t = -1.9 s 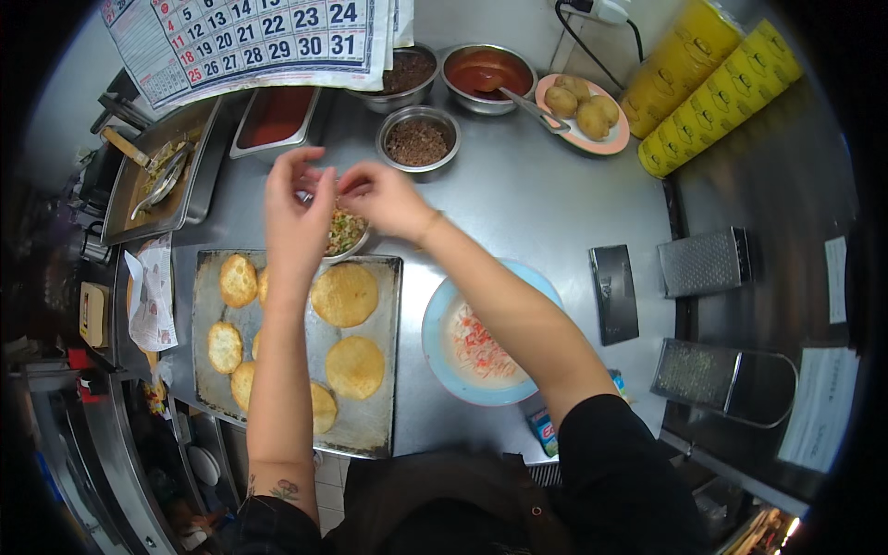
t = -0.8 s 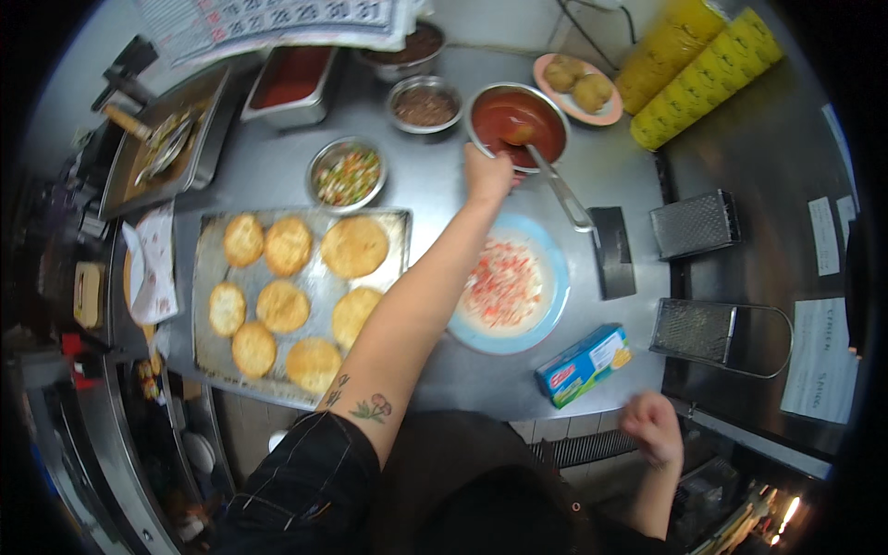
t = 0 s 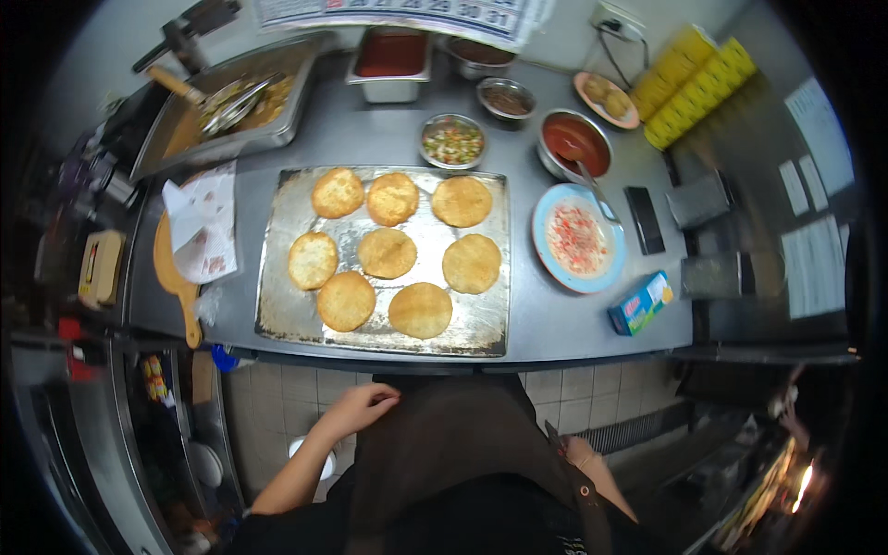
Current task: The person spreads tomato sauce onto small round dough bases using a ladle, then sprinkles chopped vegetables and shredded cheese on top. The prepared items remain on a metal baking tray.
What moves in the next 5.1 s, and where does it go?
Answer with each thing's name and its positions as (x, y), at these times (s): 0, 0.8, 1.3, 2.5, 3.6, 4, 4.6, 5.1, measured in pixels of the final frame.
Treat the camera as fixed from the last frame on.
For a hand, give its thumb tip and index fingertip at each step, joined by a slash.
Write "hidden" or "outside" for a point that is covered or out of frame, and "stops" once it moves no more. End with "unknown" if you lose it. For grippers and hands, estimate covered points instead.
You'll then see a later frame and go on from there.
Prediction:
long steel ladle: (588, 180) (613, 154) (614, 158) (663, 131) (639, 141) (638, 137) (643, 145) (624, 151)
round golden dough base: (461, 201) (456, 200) (517, 164) (570, 146) (573, 153) (567, 154) (553, 149) (546, 149)
left hand: (395, 399)/(398, 390) (422, 206)/(409, 203) (463, 166)/(476, 161) (527, 133)/(548, 126) (531, 143)/(555, 133) (522, 148)/(543, 136) (507, 151)/(524, 130) (499, 151)/(516, 132)
right hand: (557, 464)/(561, 440) (640, 161)/(632, 158) (640, 163)/(631, 160) (696, 147)/(685, 137) (671, 142)/(660, 135) (674, 142)/(663, 136) (672, 157)/(662, 149) (656, 156)/(645, 148)

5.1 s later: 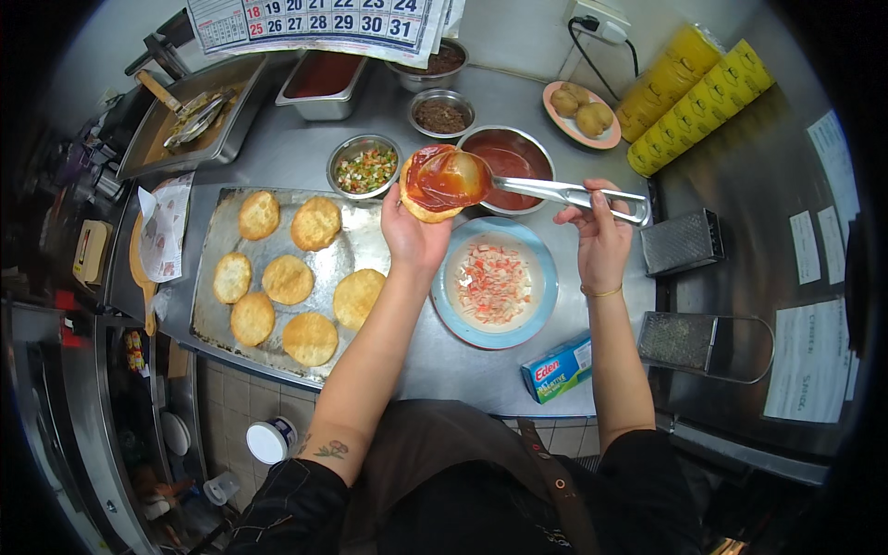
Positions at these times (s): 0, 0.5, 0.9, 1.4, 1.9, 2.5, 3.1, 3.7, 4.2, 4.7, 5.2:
long steel ladle: (533, 189) (545, 178) (521, 198) (552, 217) (583, 216) (548, 185) (576, 182) (552, 185) (557, 179) (554, 192) (580, 173)
round golden dough base: (434, 185) (445, 193) (417, 203) (362, 246) (368, 241) stops
round golden dough base: (316, 223) (316, 223) (316, 223) (316, 223) (316, 223) (292, 223) (479, 179) (478, 181) (464, 188) (457, 180) (446, 180)
left hand: (397, 184)/(424, 159) (406, 186)/(435, 165) (384, 196)/(414, 172) (348, 212)/(366, 217) (307, 219)/(304, 202) (289, 221)/(276, 208) (451, 177)/(472, 164) (447, 179)/(471, 163) (436, 183)/(457, 173) (434, 177)/(453, 168) (417, 181)/(434, 172)
right hand: (599, 194)/(587, 183) (614, 189)/(601, 177) (592, 203)/(581, 192) (607, 272)/(600, 253) (629, 265)/(626, 250) (594, 206)/(585, 200) (628, 196)/(617, 182) (618, 196)/(606, 187) (629, 194)/(617, 182) (619, 205)/(607, 192) (624, 185)/(616, 177)

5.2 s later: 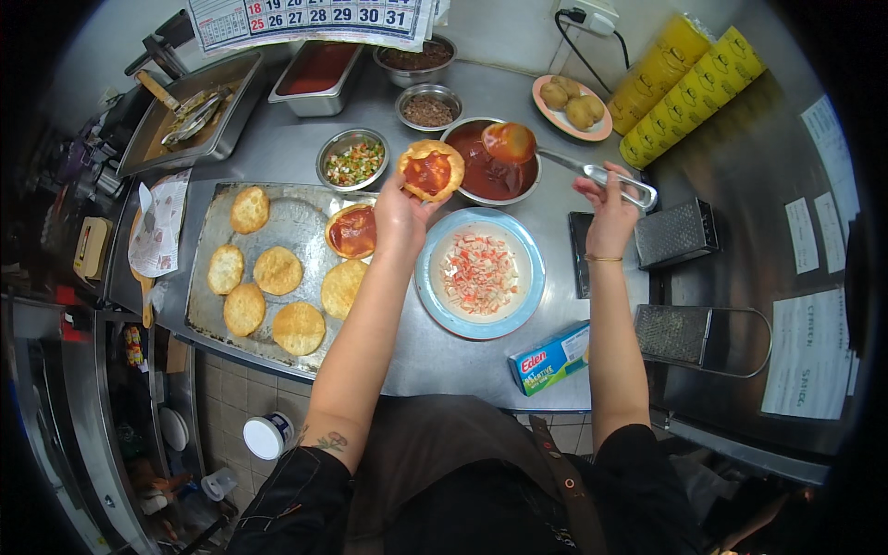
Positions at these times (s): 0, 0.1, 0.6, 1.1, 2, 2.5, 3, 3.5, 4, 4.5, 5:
long steel ladle: (566, 162) (551, 174) (546, 159) (549, 164) (555, 163) (569, 166) (575, 173) (550, 191) (544, 201) (553, 175) (551, 169)
round golden dough base: (430, 171) (422, 171) (441, 174) (458, 188) (469, 193) (470, 212) (469, 193) (446, 180) (426, 177) (429, 179) (439, 181)
left hand: (402, 172)/(420, 164) (394, 174)/(411, 163) (408, 174)/(428, 165) (427, 181)/(450, 173) (436, 189)/(462, 180) (435, 192)/(463, 194) (438, 184)/(459, 174) (421, 180)/(435, 164) (406, 182)/(408, 163) (404, 186)/(412, 162) (413, 188)/(427, 167)
right hand: (611, 173)/(603, 166) (593, 177)/(585, 172) (612, 180)/(601, 169) (608, 170)/(596, 159) (603, 170)/(593, 155) (637, 155)/(621, 146) (646, 178)/(635, 168) (619, 204)/(609, 193) (607, 219)/(598, 206) (624, 196)/(614, 185) (620, 181)/(609, 172)

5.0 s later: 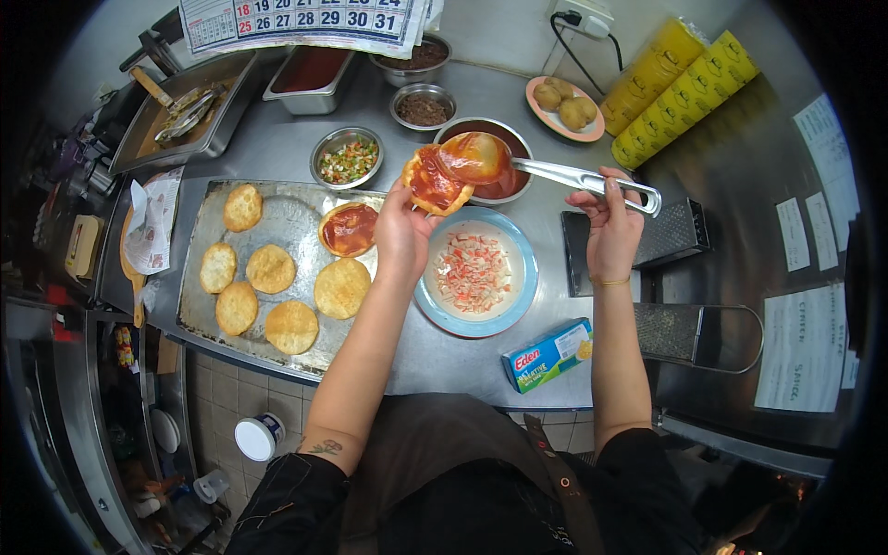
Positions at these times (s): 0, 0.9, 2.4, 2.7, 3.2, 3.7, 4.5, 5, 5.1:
long steel ladle: (545, 169) (537, 194) (455, 208) (420, 202) (395, 202) (415, 184) (496, 213) (568, 188) (555, 186)
round golden dough base: (437, 179) (416, 171) (363, 196) (347, 199) (330, 195) (318, 199) (291, 210) (289, 222) (289, 222)
left hand: (408, 186)/(422, 166) (395, 185)/(402, 159) (346, 200)/(361, 180) (324, 200)/(343, 182) (309, 197)/(328, 177) (293, 205)/(311, 186) (273, 192)/(291, 193) (266, 257)/(254, 250) (269, 263)/(257, 256)
right hand: (614, 181)/(603, 173) (612, 210)/(600, 197) (528, 217)/(518, 204) (495, 218)/(486, 199) (462, 216)/(456, 201) (476, 195)/(472, 184) (556, 252)/(554, 239) (608, 219)/(606, 207) (591, 206)/(589, 197)

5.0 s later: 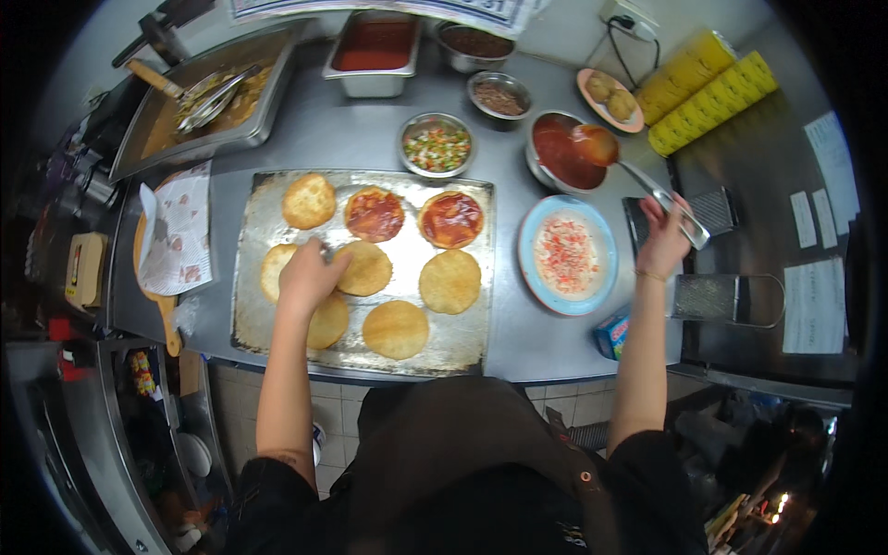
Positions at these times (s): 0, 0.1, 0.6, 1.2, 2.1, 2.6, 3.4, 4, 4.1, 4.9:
long steel ladle: (642, 178) (629, 175) (606, 173) (648, 154) (629, 162) (624, 163) (628, 157) (633, 165) (626, 168) (608, 173)
round golden dough base: (362, 268) (359, 268) (382, 223) (565, 156) (566, 163) (564, 163) (565, 168) (561, 168) (558, 166) (568, 150)
left hand: (344, 257)/(323, 251) (346, 263)/(326, 256) (362, 232)/(361, 216) (533, 147)/(550, 136) (534, 144)/(550, 140) (534, 144)/(548, 141) (533, 150)/(550, 145) (528, 148)/(547, 146) (528, 147)/(546, 146) (537, 125)/(552, 133)
right hand: (677, 205)/(672, 194) (661, 193)/(656, 184) (646, 195)/(637, 189) (694, 171)/(682, 160) (674, 174)/(664, 165) (670, 177)/(661, 168) (674, 173)/(664, 164) (678, 178)/(668, 169) (671, 182)/(661, 173) (648, 192)/(639, 183)

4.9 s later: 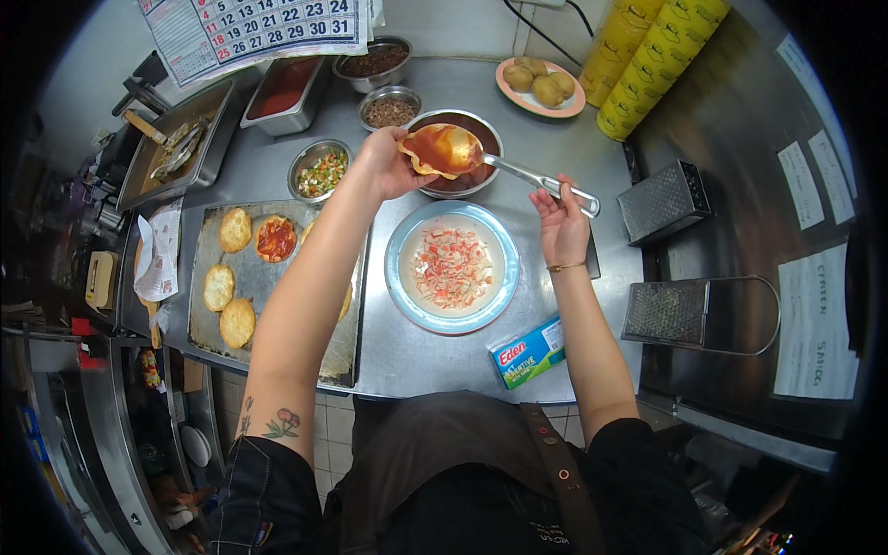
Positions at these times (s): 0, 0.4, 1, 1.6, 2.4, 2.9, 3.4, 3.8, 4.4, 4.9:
long steel ladle: (513, 169) (509, 166) (529, 151) (501, 149) (546, 149) (545, 174) (517, 162) (515, 170) (516, 151) (527, 156)
round golden dough base: (434, 153) (422, 148) (391, 146) (385, 136) (284, 246) (277, 286) (277, 286) (277, 286) (277, 286) hidden
round golden dough base: (346, 302) (346, 302) (346, 302) (346, 302) (346, 302) (346, 302) (327, 293) (346, 282) (348, 299) (315, 262)
left hand: (404, 133)/(433, 137) (394, 127)/(419, 123) (361, 142)/(382, 114) (361, 137)/(377, 102) (264, 239)/(284, 218) (264, 259)/(272, 258) (338, 317)/(313, 298) (351, 306)/(322, 291) (357, 306)/(319, 278) (306, 251)/(311, 239)
right hand: (569, 186)/(560, 176) (565, 183)/(556, 177) (584, 171)/(573, 159) (579, 164)/(566, 155) (607, 165)/(599, 154) (597, 195)/(593, 182) (557, 168)/(554, 162) (562, 176)/(555, 172) (566, 158)/(558, 151) (579, 164)/(569, 160)

